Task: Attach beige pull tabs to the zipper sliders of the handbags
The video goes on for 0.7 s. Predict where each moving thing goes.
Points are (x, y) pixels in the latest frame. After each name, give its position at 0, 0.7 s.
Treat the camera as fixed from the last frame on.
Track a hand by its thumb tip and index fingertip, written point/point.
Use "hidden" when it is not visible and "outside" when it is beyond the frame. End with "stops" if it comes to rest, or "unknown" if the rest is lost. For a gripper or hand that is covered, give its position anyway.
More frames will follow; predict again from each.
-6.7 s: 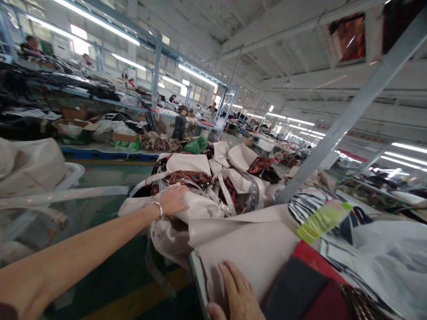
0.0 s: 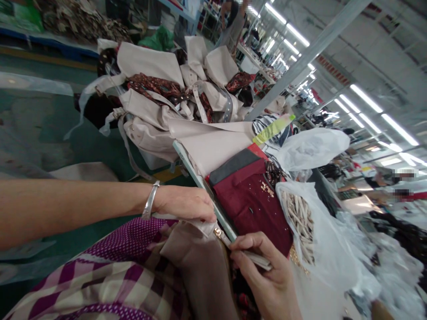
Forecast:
beige handbag: (202, 269) (218, 271)
left hand: (213, 222)/(200, 224) (231, 225)/(219, 214)
right hand: (237, 252)/(236, 253) (239, 263)/(239, 270)

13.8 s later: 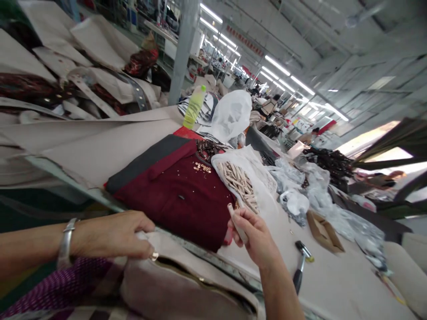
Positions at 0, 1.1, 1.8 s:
beige handbag: hidden (150, 302) (139, 266)
beige pull tab: (237, 223) (169, 263) (198, 265)
right hand: (234, 214)/(234, 220) (166, 263)/(166, 266) (199, 273)/(197, 254)

